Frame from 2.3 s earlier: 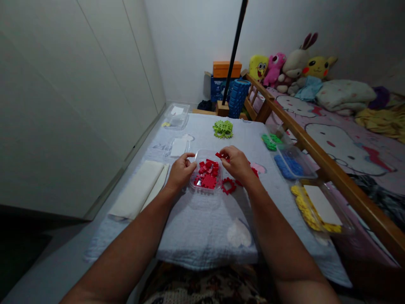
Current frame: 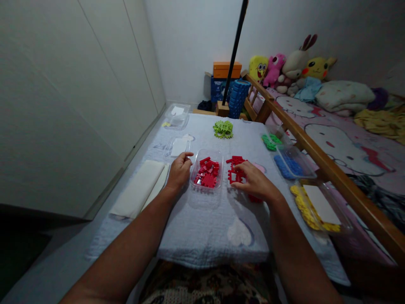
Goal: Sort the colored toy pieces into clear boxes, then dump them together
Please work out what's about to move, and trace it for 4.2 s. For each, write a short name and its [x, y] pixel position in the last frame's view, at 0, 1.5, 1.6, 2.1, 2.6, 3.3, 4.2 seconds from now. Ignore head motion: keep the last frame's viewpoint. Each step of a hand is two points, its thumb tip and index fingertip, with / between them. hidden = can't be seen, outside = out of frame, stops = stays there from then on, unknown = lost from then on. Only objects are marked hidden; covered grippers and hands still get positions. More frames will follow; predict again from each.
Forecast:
red toy bar: [237, 158] [237, 158] [237, 158] [245, 164] [218, 158] [213, 160] [213, 160]
right hand: [232, 184]/[231, 173] [243, 166]/[243, 162] [244, 166]/[243, 161] [246, 167]/[243, 165] [223, 163]/[219, 163] [225, 158]/[222, 157] [237, 165]/[238, 167]

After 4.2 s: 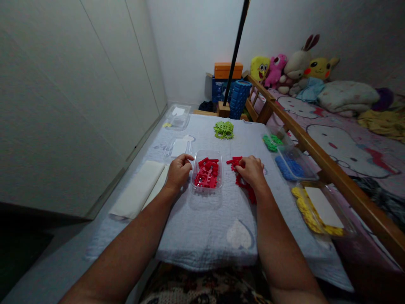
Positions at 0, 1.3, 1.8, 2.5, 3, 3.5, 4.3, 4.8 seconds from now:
small red building piece: hidden hidden hidden hidden [237, 163] [238, 160] [208, 172] [200, 175]
right hand: [237, 166]/[238, 167] [232, 162]/[228, 165] [236, 168]/[237, 167] [237, 169]/[236, 167] [238, 167]/[234, 167] [240, 163]/[237, 163] [211, 173]/[207, 177] [205, 181]/[199, 181]

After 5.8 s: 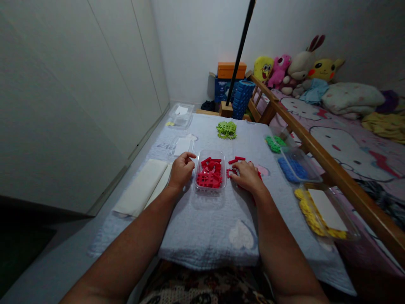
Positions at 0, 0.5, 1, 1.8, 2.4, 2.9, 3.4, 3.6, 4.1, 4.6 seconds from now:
red toothed ring piece: [231, 173] [232, 172] [227, 158] hidden hidden hidden hidden hidden hidden hidden
red toy bar: [240, 158] [240, 158] [240, 158] [240, 158] [240, 158] [239, 162] [220, 157] [218, 159] hidden hidden
right hand: [232, 173]/[231, 169] [237, 169]/[234, 170] [232, 158]/[232, 160] [230, 159]/[227, 158] [241, 164]/[238, 155] [241, 165]/[238, 163] [223, 161]/[217, 160] [221, 162]/[216, 161] [230, 157]/[225, 157] [233, 166]/[230, 164]

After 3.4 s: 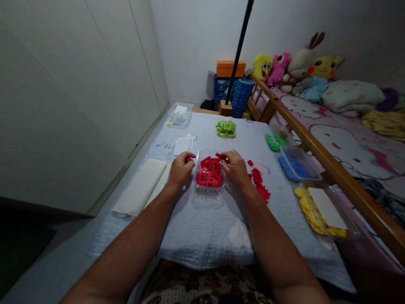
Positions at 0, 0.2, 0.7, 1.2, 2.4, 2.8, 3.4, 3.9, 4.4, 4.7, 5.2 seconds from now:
red toy bar: [231, 161] [231, 161] [231, 161] [230, 162] [219, 161] [218, 161] hidden hidden hidden hidden hidden
short red toy block: [250, 163] [250, 163] [250, 163] [250, 163] [250, 163] [250, 163] hidden hidden [241, 163] [238, 163] [228, 157]
right hand: [222, 160]/[217, 159] [221, 161]/[215, 160] [229, 157]/[224, 156] [233, 165]/[230, 163] [221, 163]/[216, 162] [220, 163]/[216, 162] [239, 162]/[240, 156] [239, 168]/[238, 162] [240, 167]/[239, 163] [240, 166]/[236, 164] [229, 159]/[225, 157]

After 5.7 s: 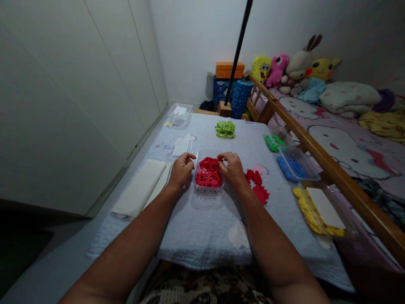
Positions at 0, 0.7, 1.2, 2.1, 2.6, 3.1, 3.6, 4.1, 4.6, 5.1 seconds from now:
small red connector piece: [247, 177] [244, 175] [242, 174] [216, 159] [214, 160] hidden hidden hidden hidden hidden
red notched toy piece: [252, 175] [252, 175] [252, 175] [252, 175] [252, 175] [252, 175] [251, 174] [229, 156] [207, 156] [205, 162]
right hand: [220, 161]/[215, 159] [241, 164]/[238, 161] [243, 174]/[240, 174] [217, 158]/[212, 159] [215, 160]/[210, 161] [247, 158]/[244, 157] [250, 174]/[249, 173] [226, 160]/[224, 157] [207, 155]/[206, 151] [213, 156]/[211, 151]

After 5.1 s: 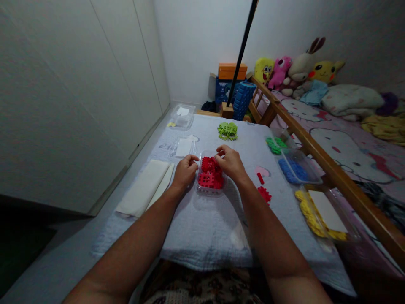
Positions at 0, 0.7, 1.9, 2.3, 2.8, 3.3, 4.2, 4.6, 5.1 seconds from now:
red toy bar: [260, 178] [261, 178] [215, 156] hidden hidden hidden hidden hidden hidden
red toothed square frame: [246, 184] [246, 184] [246, 184] [246, 184] [246, 183] [240, 177] [218, 175] hidden hidden
right hand: [216, 157]/[214, 153] [261, 178]/[261, 176] [215, 157]/[211, 152] [225, 158]/[221, 154] [246, 180]/[243, 177] [243, 175]/[245, 174] [221, 172]/[217, 172] [241, 170]/[240, 166] [253, 205]/[253, 183]

